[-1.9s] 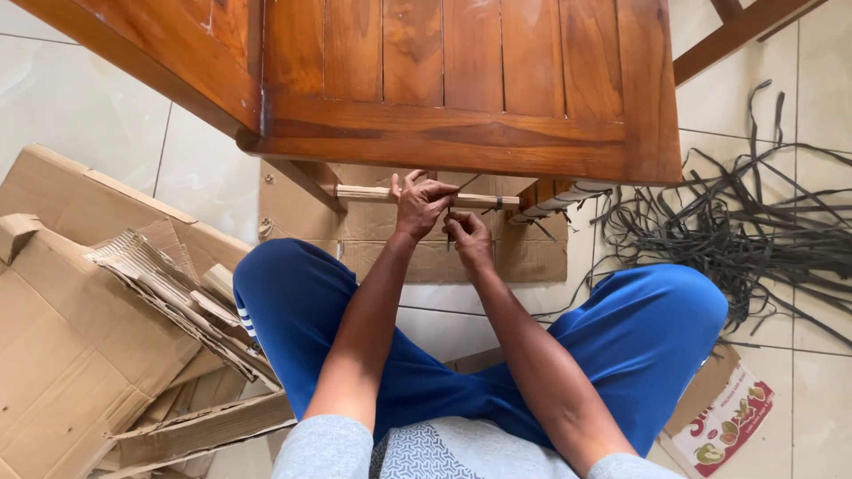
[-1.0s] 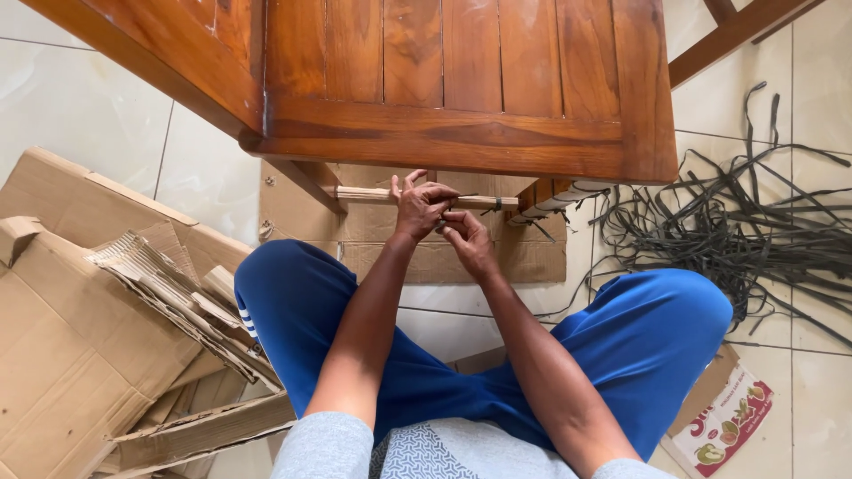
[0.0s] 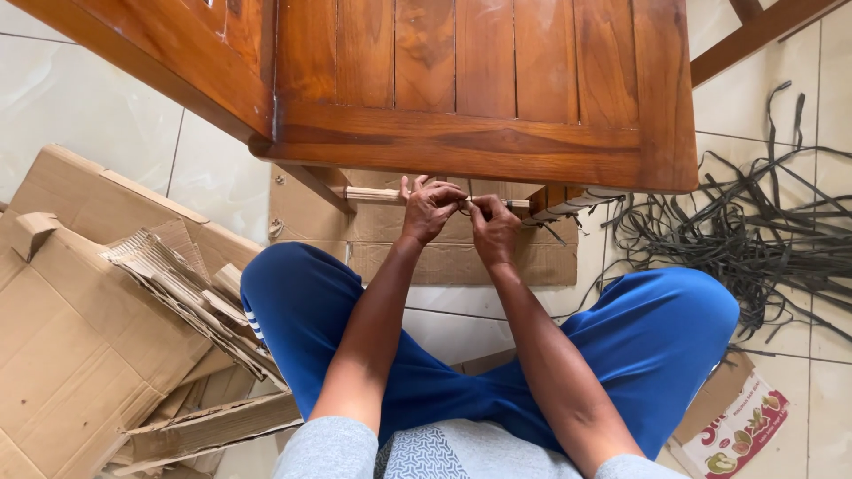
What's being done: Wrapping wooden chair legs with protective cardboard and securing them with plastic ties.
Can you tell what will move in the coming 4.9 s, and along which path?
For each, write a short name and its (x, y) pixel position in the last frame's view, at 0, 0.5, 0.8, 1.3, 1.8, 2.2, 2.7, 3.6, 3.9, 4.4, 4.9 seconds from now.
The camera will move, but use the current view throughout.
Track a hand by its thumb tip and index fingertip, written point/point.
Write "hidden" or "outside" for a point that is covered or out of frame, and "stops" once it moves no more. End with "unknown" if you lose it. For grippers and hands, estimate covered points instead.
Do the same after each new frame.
left hand: (461, 205)/(466, 197) (457, 197)/(462, 192) (467, 200)/(461, 201) (459, 189)/(456, 190) (451, 181)/(449, 183) (455, 182)/(451, 182) (462, 191)/(455, 193) (457, 202)/(461, 197) stops
right hand: (470, 205)/(472, 202) (468, 205)/(464, 206) (472, 201)/(466, 202) (465, 205)/(466, 203) (462, 218)/(461, 217) (461, 218)/(462, 218) (468, 203)/(467, 196) (468, 201)/(463, 200) (466, 200)/(470, 199) (463, 203)/(462, 197) (464, 204)/(462, 198)

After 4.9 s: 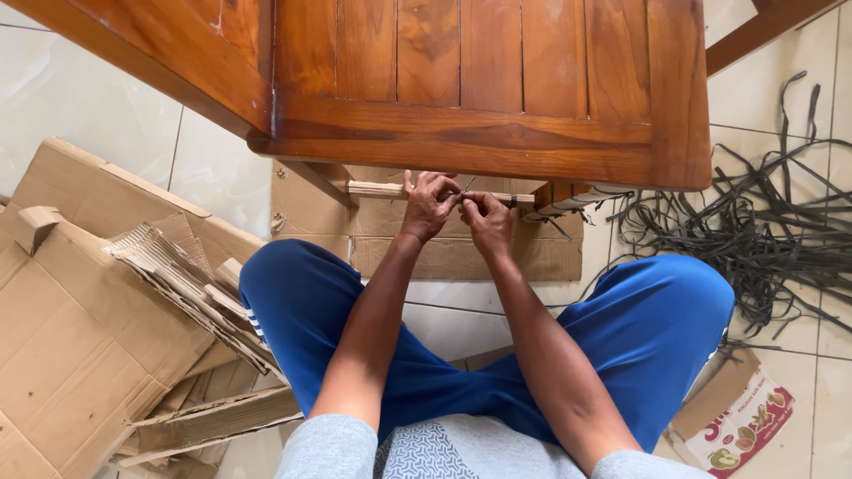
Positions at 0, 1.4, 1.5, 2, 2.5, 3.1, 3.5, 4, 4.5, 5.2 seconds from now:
wooden chair: (458, 82) (458, 82) (458, 82) (458, 82) (458, 82) (458, 82) (450, 63) (467, 42) (437, 54) (433, 60)
flat cardboard sheet: (426, 226) (426, 226) (426, 226) (426, 226) (426, 226) (426, 226) (426, 226) (438, 197) stops
black plastic tie: (462, 197) (463, 201) (462, 201) (461, 204) (495, 189) stops
left hand: (458, 198)/(458, 194) (458, 196)/(459, 192) (457, 195)/(459, 193) (457, 194)/(459, 188) (433, 178)/(439, 174) (334, 139)/(311, 153) (316, 125)/(294, 119) (354, 121)/(336, 115) (367, 165)/(343, 158) (503, 274)/(499, 257)
right hand: (467, 202)/(465, 195) (465, 214)/(461, 213) (464, 216)/(461, 216) (461, 226)/(459, 228) (536, 201)/(535, 202) (579, 170)/(607, 173) (575, 167)/(611, 164) (587, 108)/(627, 107) (597, 103)/(633, 101) (562, 245)/(574, 235)

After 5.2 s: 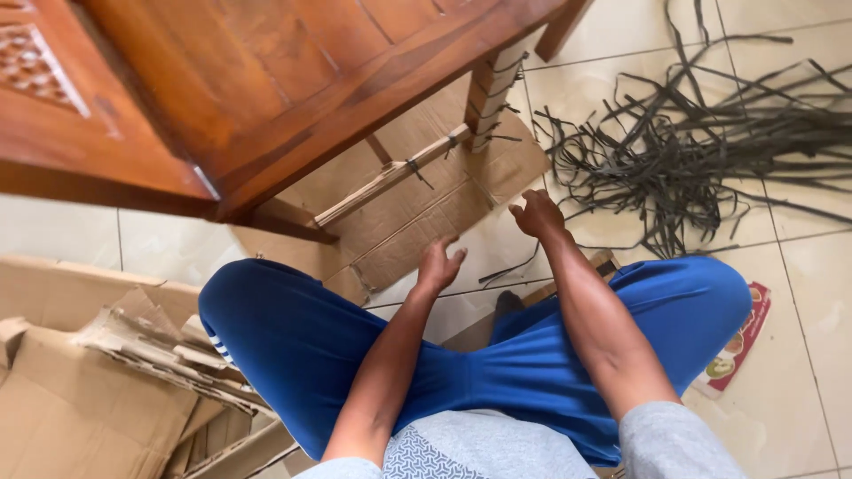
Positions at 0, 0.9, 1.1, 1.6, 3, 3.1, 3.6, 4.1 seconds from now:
black plastic tie: hidden hidden (592, 205) (574, 210) (444, 255) (442, 254) (429, 231) (426, 225)
left hand: (465, 252)/(457, 237) (474, 277)/(473, 266) (473, 277)/(471, 265) (472, 277)/(472, 265) (447, 238)/(443, 234) (443, 238)/(440, 233) (431, 233)/(432, 232) (430, 231)/(435, 233)
right hand: (514, 208)/(524, 196) (585, 213)/(598, 192) (580, 216)/(592, 204) (560, 226)/(562, 212) (449, 267)/(446, 269) (446, 266)/(446, 269) (426, 224)/(434, 228) (417, 218)/(421, 218)

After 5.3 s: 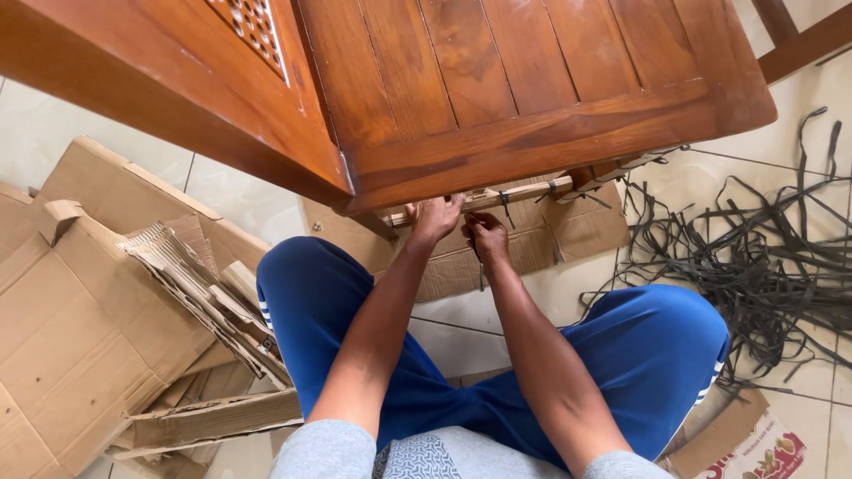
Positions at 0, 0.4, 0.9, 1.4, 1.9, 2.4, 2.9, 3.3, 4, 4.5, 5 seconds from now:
black plastic tie: (471, 237) (477, 237) (473, 227) (470, 220) (474, 216) (474, 217) (473, 215) (475, 214) (471, 212) stops
left hand: (459, 196)/(448, 193) (462, 199)/(447, 198) (466, 193)/(444, 198) (467, 194)/(466, 189) (469, 208)/(475, 200) (467, 212)/(474, 205) (468, 213)/(475, 203) (469, 215)/(477, 203) (467, 218)/(476, 201) (465, 216)/(467, 211) (458, 205)/(459, 203)

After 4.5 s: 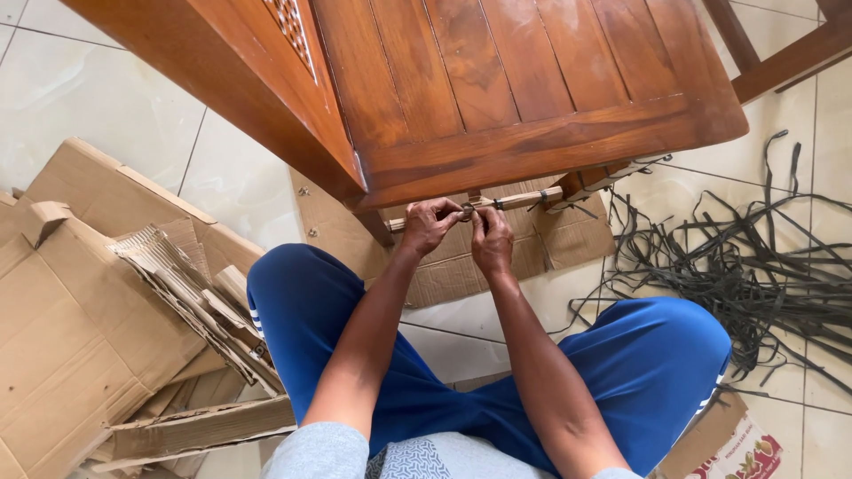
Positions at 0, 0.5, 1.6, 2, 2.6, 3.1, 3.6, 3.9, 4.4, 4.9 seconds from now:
left hand: (460, 216)/(462, 212) (453, 206)/(454, 204) (452, 195)/(441, 205) (461, 211)/(461, 210) (456, 219)/(461, 202) (458, 213)/(467, 207) stops

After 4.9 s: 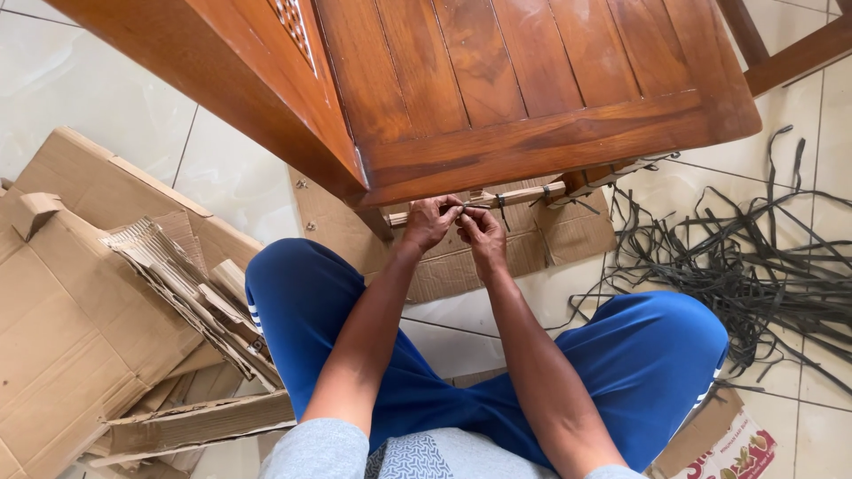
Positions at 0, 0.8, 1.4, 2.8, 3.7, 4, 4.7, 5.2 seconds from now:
black plastic tie: hidden hidden hidden (615, 312) (523, 290) (512, 284) (498, 274) (465, 264)
left hand: (457, 211)/(461, 208) (454, 204)/(456, 201) (470, 208)/(461, 201) (519, 326)/(522, 315) (528, 272)/(520, 282) (517, 267)/(514, 263) (491, 267)/(490, 257) (447, 231)/(446, 235)
right hand: (463, 215)/(464, 210) (468, 233)/(466, 237) (472, 260)/(471, 263) (621, 316)/(634, 302) (528, 297)/(525, 287) (516, 306)/(512, 299) (497, 265)/(497, 267) (465, 268)/(467, 270)

